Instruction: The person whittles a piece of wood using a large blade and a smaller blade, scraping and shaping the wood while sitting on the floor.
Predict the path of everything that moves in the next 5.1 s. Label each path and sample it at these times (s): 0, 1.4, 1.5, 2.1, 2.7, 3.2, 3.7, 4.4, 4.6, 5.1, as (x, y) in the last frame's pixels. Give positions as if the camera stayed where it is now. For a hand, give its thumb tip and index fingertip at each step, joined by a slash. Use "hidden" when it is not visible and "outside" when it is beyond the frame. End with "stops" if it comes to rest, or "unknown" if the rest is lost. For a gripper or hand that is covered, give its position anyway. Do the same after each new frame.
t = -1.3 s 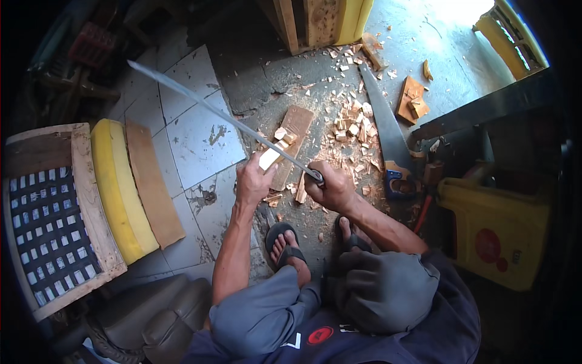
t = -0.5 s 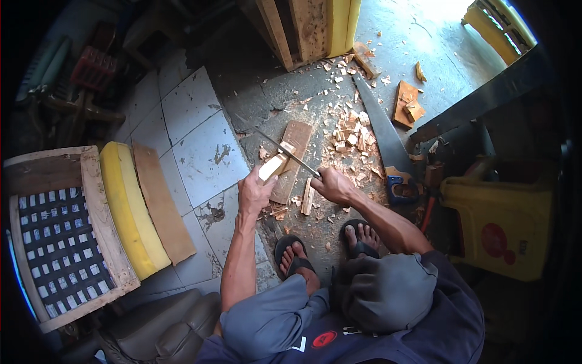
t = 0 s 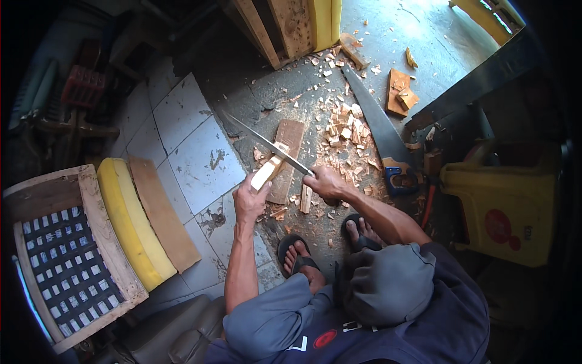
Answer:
machete with curved wooden handle: (279, 152) (277, 170) (230, 197) (293, 152) (284, 145) (292, 151) (289, 140) (256, 168) (320, 134) (276, 155)
curved hand-carved wood piece: (269, 169) (266, 167) (270, 165) (273, 163) (270, 161) (273, 161) (272, 152) (280, 158) (283, 155) (270, 162)
left hand: (269, 183)/(260, 173) (265, 180)/(257, 170) (272, 181)/(264, 172) (276, 171)/(268, 163) (270, 176)/(262, 167) (275, 173)/(266, 164) (271, 170)/(263, 159) (278, 177)/(269, 169) (282, 170)/(273, 158) (270, 175)/(262, 165)
right hand: (306, 179)/(312, 183) (300, 185)/(306, 184) (292, 201)/(300, 195) (317, 175)/(324, 173) (313, 169)/(321, 171) (315, 168)/(321, 169) (319, 166)/(326, 168) (312, 192)/(319, 188) (340, 161)/(345, 161) (320, 179)/(324, 176)

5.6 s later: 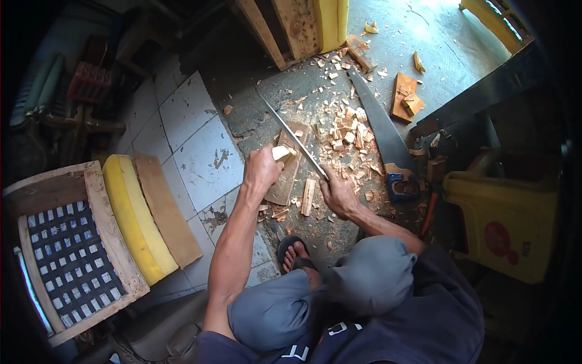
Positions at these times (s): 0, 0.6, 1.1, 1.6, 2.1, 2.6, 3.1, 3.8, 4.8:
machete with curved wooden handle: (300, 146) (324, 117) (305, 167) (374, 131) (309, 169) (298, 147) (306, 169) (298, 169) (359, 133)
curved hand-carved wood piece: (282, 154) (279, 158) (281, 158) (279, 159) (281, 157) (277, 162) (279, 161) (274, 165) (275, 164)
left hand: (282, 164)/(271, 154) (276, 167)/(268, 158) (279, 165)/(271, 155) (278, 167)/(268, 159) (283, 166)/(273, 155) (276, 171)/(266, 157) (281, 169)/(270, 159) (273, 173)/(264, 162) (272, 176)/(262, 168)
right hand: (322, 182)/(323, 168) (331, 175)/(331, 165) (326, 197)/(325, 195) (343, 189)/(338, 184) (331, 198)/(330, 194) (329, 198)/(327, 196) (330, 201)/(332, 200) (322, 196)/(324, 194) (347, 199)/(346, 189)

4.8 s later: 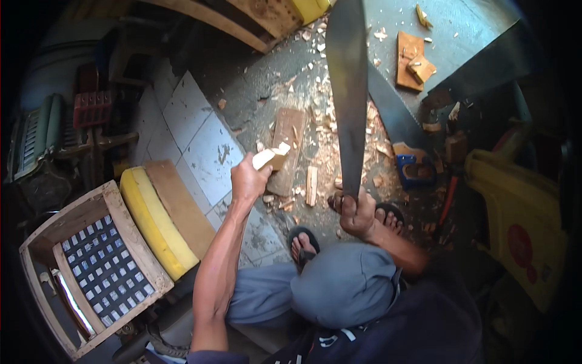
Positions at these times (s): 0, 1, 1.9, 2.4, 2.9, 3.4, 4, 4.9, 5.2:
machete with curved wooden handle: (350, 118) (287, 138) (304, 177) (288, 153) (302, 179) (301, 138) (329, 142) (265, 165) (267, 163)
curved hand-carved wood piece: (271, 157) (269, 164) (266, 169) (264, 171) (265, 172) (272, 154) (279, 160) (272, 175) (272, 176)
left hand: (269, 170)/(259, 163) (268, 174)/(257, 169) (268, 171)/(257, 168) (267, 179)/(255, 175) (266, 178)/(255, 175) (286, 175)/(265, 157) (270, 149)/(262, 141) (273, 185)/(260, 177) (276, 187)/(263, 180)
right hand: (340, 196)/(338, 185) (325, 191)/(325, 190) (334, 204)/(336, 201) (324, 196)/(326, 194) (329, 206)/(334, 205) (319, 177)/(323, 173) (345, 182)/(347, 177) (309, 187)/(305, 175) (311, 181)/(314, 180)

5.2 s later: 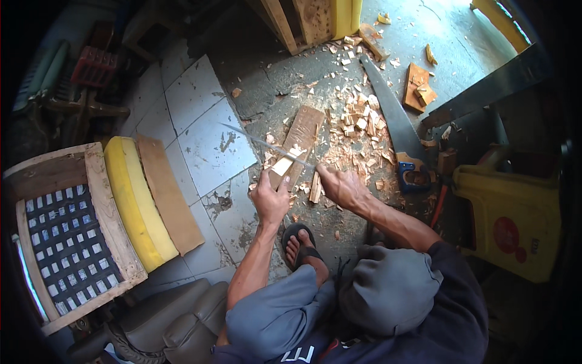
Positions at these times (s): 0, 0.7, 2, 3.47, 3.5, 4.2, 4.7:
machete with curved wooden handle: (282, 152) (262, 163) (277, 152) (311, 138) (310, 137) (312, 137) (311, 120)
curved hand-carved wood piece: (283, 167) (283, 170) (282, 168) (288, 171) (290, 170) (287, 164) (319, 183)
left hand: (286, 178)/(273, 169) (281, 181)/(269, 173) (286, 178)/(272, 172) (270, 176)/(266, 166) (271, 175)/(268, 164) (283, 145)/(280, 141) (304, 156)/(314, 153)
right hand: (324, 175)/(326, 174) (311, 184)/(308, 178) (324, 176)/(320, 169) (331, 152)/(335, 138) (332, 151)/(337, 134) (349, 155)/(349, 138) (334, 160)/(328, 157)

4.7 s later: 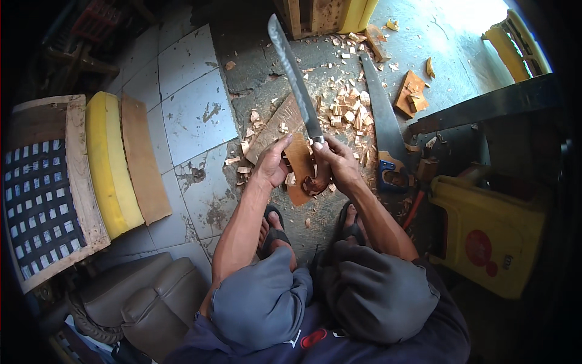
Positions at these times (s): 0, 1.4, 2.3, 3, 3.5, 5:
machete with curved wooden handle: (303, 100) (264, 150) (279, 165) (247, 157) (254, 149) (255, 151)
curved hand-carved wood piece: (298, 166) (303, 159) (334, 162) (276, 129) stops
left hand: (288, 135)/(299, 135) (283, 149)/(294, 148) (322, 161)/(321, 145) (261, 147)/(249, 138) (269, 140)/(257, 128) (271, 144)/(260, 131)
right hand: (318, 144)/(312, 140) (323, 158)/(318, 146) (349, 183)/(364, 158) (291, 135)/(293, 108) (293, 135)/(295, 108) (395, 214)/(399, 200)

